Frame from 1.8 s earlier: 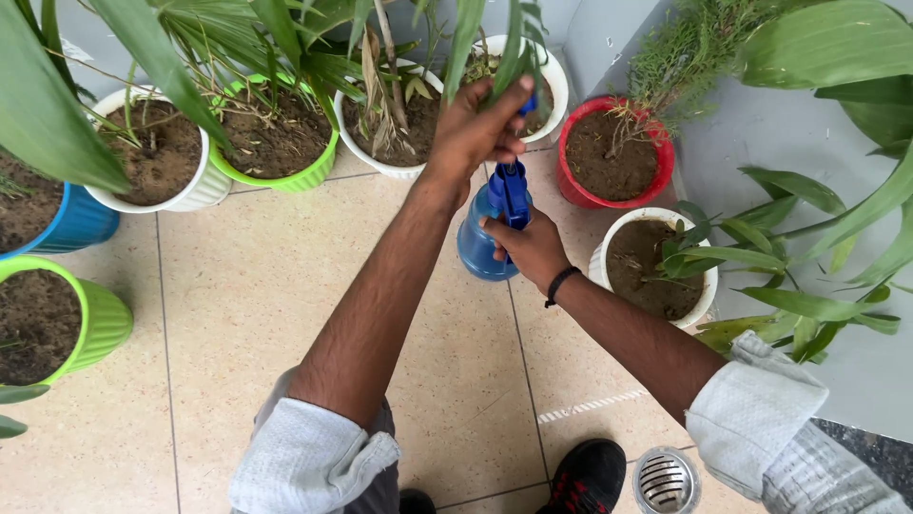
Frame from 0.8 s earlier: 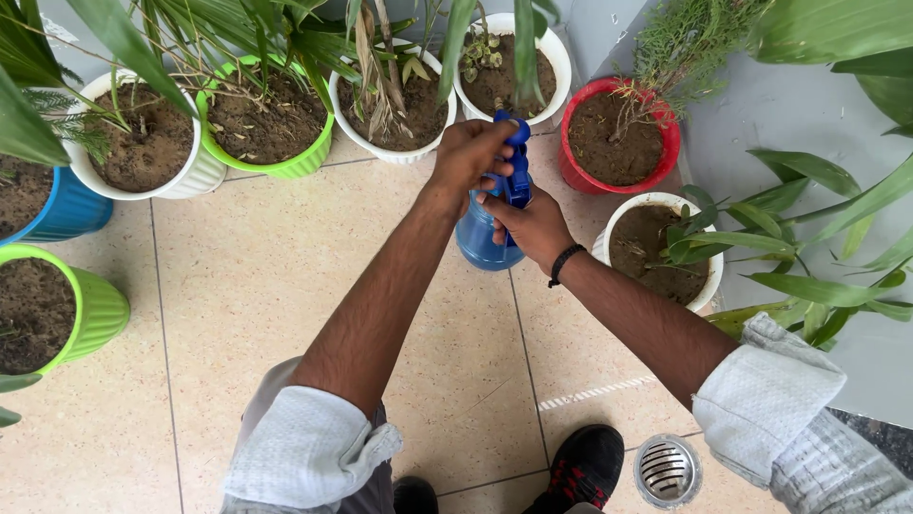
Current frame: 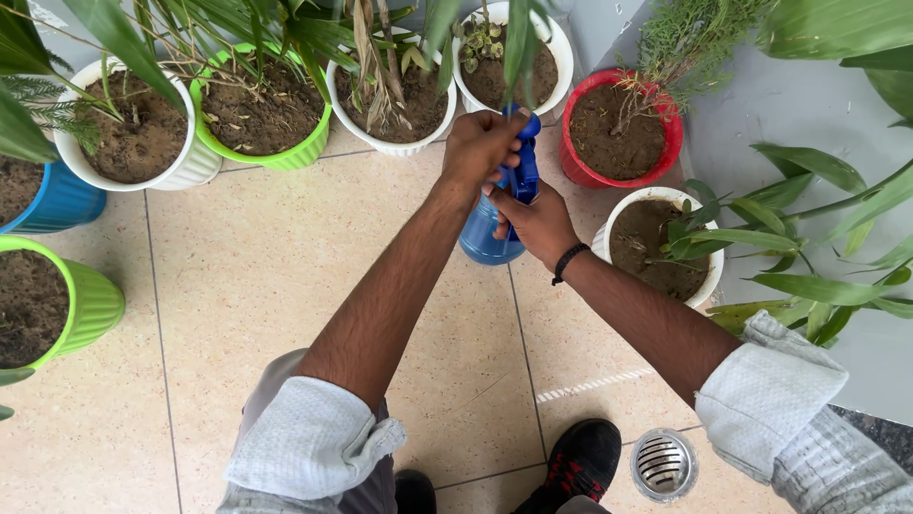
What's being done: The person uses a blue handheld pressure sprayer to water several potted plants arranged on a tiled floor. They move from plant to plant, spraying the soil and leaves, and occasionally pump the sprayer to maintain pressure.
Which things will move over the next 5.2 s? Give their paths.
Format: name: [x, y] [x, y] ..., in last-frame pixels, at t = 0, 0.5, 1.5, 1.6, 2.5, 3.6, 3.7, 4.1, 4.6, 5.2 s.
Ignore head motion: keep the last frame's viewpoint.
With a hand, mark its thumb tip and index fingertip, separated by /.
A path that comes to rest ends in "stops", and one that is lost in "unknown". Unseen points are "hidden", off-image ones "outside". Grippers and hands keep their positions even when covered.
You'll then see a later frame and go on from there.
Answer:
blue handheld pressure sprayer: [502, 203] [510, 205] [504, 186] [501, 182] [512, 166] [487, 169] [483, 165] [461, 173] [445, 167] [447, 139]
left hand: [525, 114]/[515, 139] [544, 55]/[540, 68] [511, 98]/[505, 169] [514, 98]/[505, 165] [534, 107]/[514, 124] [493, 102]/[489, 125] [481, 105]/[480, 123] [447, 101]/[454, 118] [412, 107]/[432, 111] [415, 79]/[436, 90]
right hand: [487, 190]/[499, 201] [495, 205]/[506, 212] [535, 123]/[502, 166] [531, 119]/[499, 161] [546, 112]/[523, 124] [507, 115]/[479, 129] [500, 106]/[473, 127] [457, 121]/[449, 131] [431, 101]/[419, 118] [447, 61]/[422, 87]

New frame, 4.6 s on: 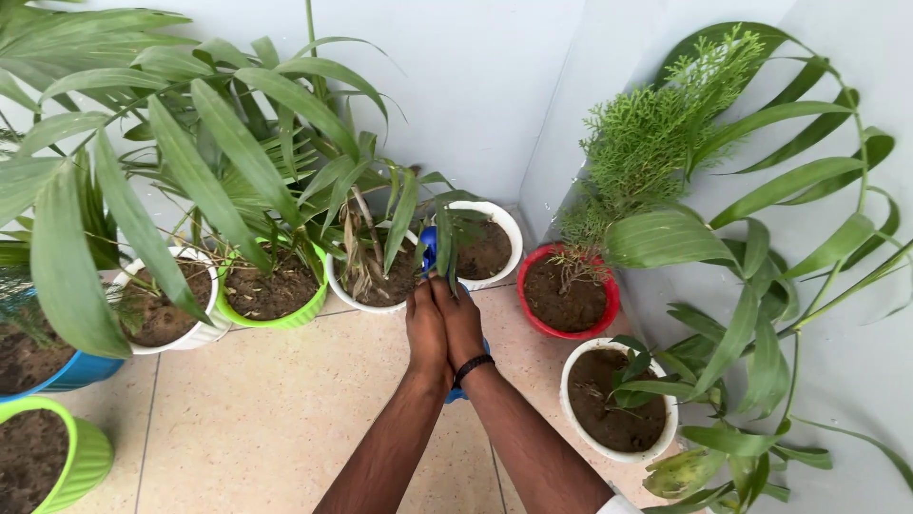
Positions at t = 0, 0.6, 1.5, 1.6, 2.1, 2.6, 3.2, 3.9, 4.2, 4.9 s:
blue handheld pressure sprayer: [448, 326] [450, 305] [456, 319] [455, 322] [476, 318] [471, 316] [451, 298] [472, 314] [469, 313] [491, 326]
left hand: [421, 283]/[437, 280] [424, 263]/[440, 264] [441, 274]/[449, 278] [435, 280]/[445, 279] [470, 269]/[479, 271] [462, 271]/[462, 266] [424, 259]/[441, 263] [448, 265]/[460, 267] [444, 265]/[455, 266] [462, 279]/[462, 284]
right hand: [436, 275]/[426, 284] [448, 252]/[429, 264] [459, 268]/[437, 276] [457, 273]/[436, 280] [489, 265]/[471, 267] [483, 264]/[465, 268] [447, 254]/[435, 263] [466, 256]/[445, 279] [464, 259]/[446, 273] [473, 289]/[461, 289]

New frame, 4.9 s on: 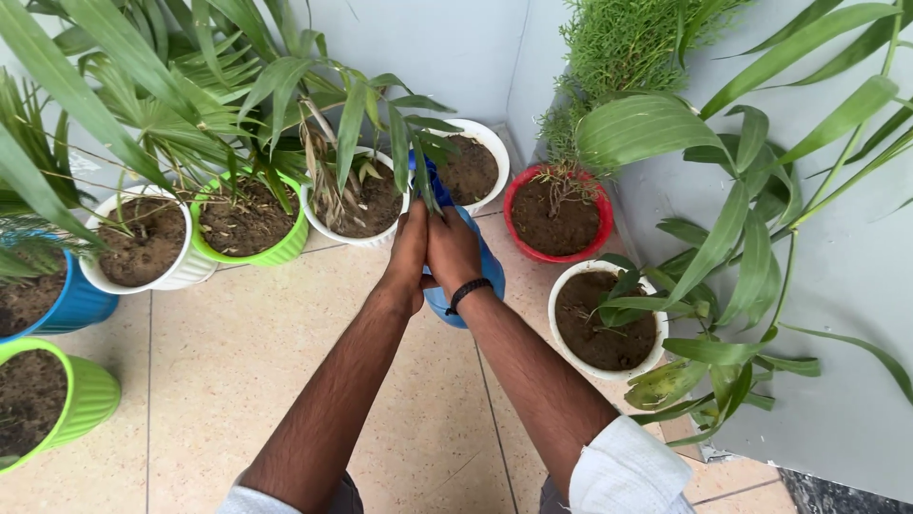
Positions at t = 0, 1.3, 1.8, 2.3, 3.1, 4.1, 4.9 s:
blue handheld pressure sprayer: [454, 250] [446, 254] [439, 224] [435, 245] [444, 257] stops
left hand: [415, 200]/[423, 208] [435, 201]/[438, 210] [463, 189]/[458, 188] [434, 194]/[440, 196] [430, 198]/[427, 210] [428, 204]/[432, 213] [432, 201]/[435, 214]
right hand: [431, 210]/[421, 214] [449, 206]/[436, 209] [472, 193]/[456, 207] [451, 201]/[437, 213] [444, 203]/[427, 214] [439, 210]/[428, 223] [448, 207]/[436, 215]

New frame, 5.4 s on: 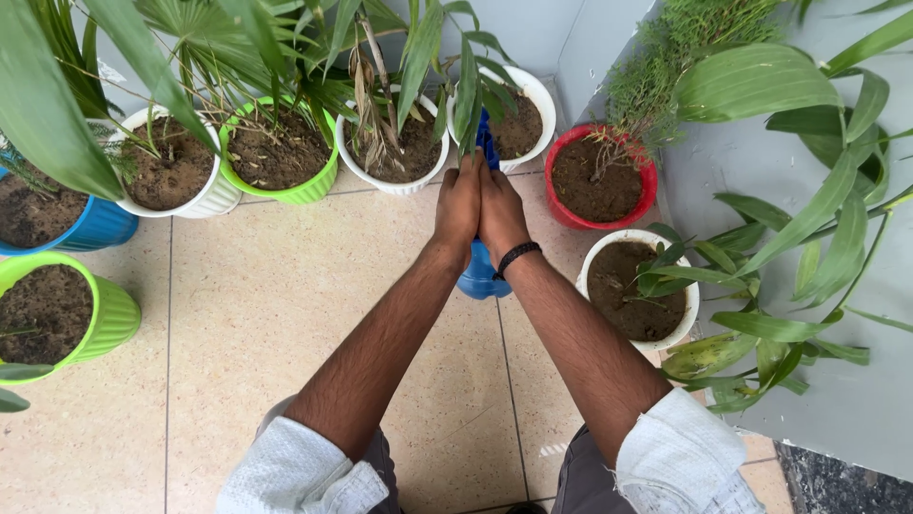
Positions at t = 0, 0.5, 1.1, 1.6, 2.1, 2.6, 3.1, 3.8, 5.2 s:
blue handheld pressure sprayer: [484, 221] [484, 221] [483, 227] [482, 224] [479, 224] [482, 221] [480, 219] [504, 244] [477, 209]
left hand: [471, 157]/[464, 171] [468, 159]/[466, 173] [474, 164]/[472, 170] [469, 157]/[463, 173] [460, 157]/[451, 172] [467, 156]/[464, 160] [456, 157]/[477, 175] [510, 183]/[513, 226] [499, 176]/[492, 215]
right hand: [485, 167]/[469, 179] [487, 165]/[471, 179] [481, 172]/[466, 180] [483, 165]/[469, 179] [477, 162]/[465, 179] [495, 146]/[479, 165] [478, 142]/[481, 187] [519, 143]/[529, 126] [559, 116]/[548, 100]

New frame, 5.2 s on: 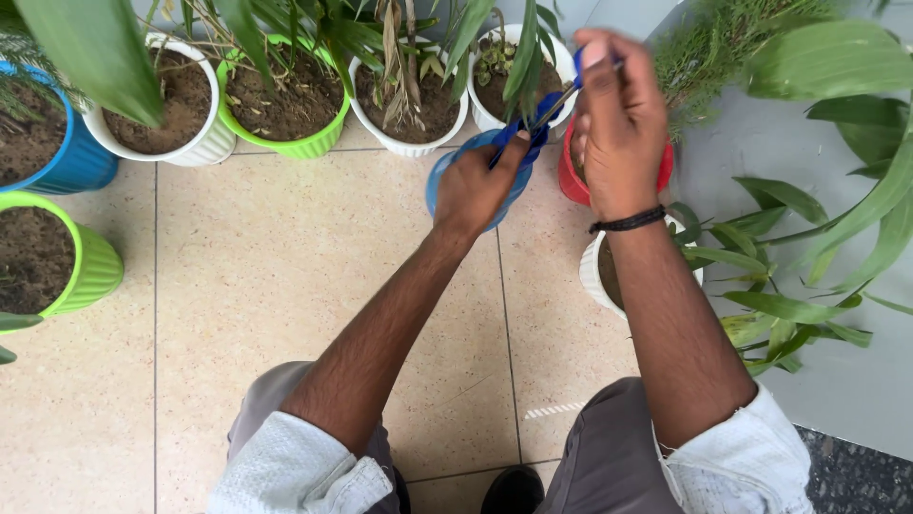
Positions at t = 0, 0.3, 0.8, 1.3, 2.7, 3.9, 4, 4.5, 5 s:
blue handheld pressure sprayer: [496, 166] [502, 172] [493, 176] [496, 170] [520, 197] [575, 202] [577, 200] [574, 210] [577, 211]
left hand: [520, 134]/[506, 177] [527, 129]/[518, 178] [522, 152]/[511, 189] [521, 150]/[512, 192] [539, 168]/[532, 211] [643, 167]/[610, 186] [644, 171]/[613, 184] [615, 170]/[609, 199] [625, 173]/[614, 203]
right hand: [597, 62]/[584, 47] [545, 88]/[540, 104] [633, 54]/[616, 75] [622, 50]/[597, 68] [646, 67]/[626, 93] [635, 185]/[602, 203] [637, 190]/[607, 201] [616, 181]/[593, 200] [623, 182]/[599, 200]

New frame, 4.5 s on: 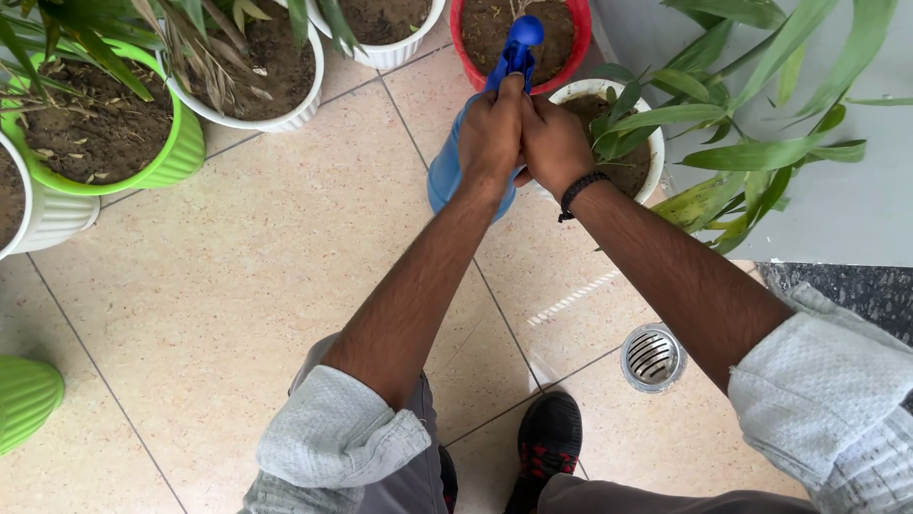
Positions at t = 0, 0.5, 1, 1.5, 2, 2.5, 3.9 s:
left hand: [513, 78]/[522, 112] [527, 78]/[530, 116] [533, 56]/[523, 100] [505, 64]/[519, 110] [515, 62]/[527, 104] [518, 74]/[528, 117] [515, 66]/[535, 101]
right hand: [518, 91]/[506, 119] [526, 91]/[512, 117] [543, 70]/[504, 113] [515, 73]/[492, 119] [523, 72]/[494, 115] [523, 86]/[506, 134] [538, 75]/[509, 119]

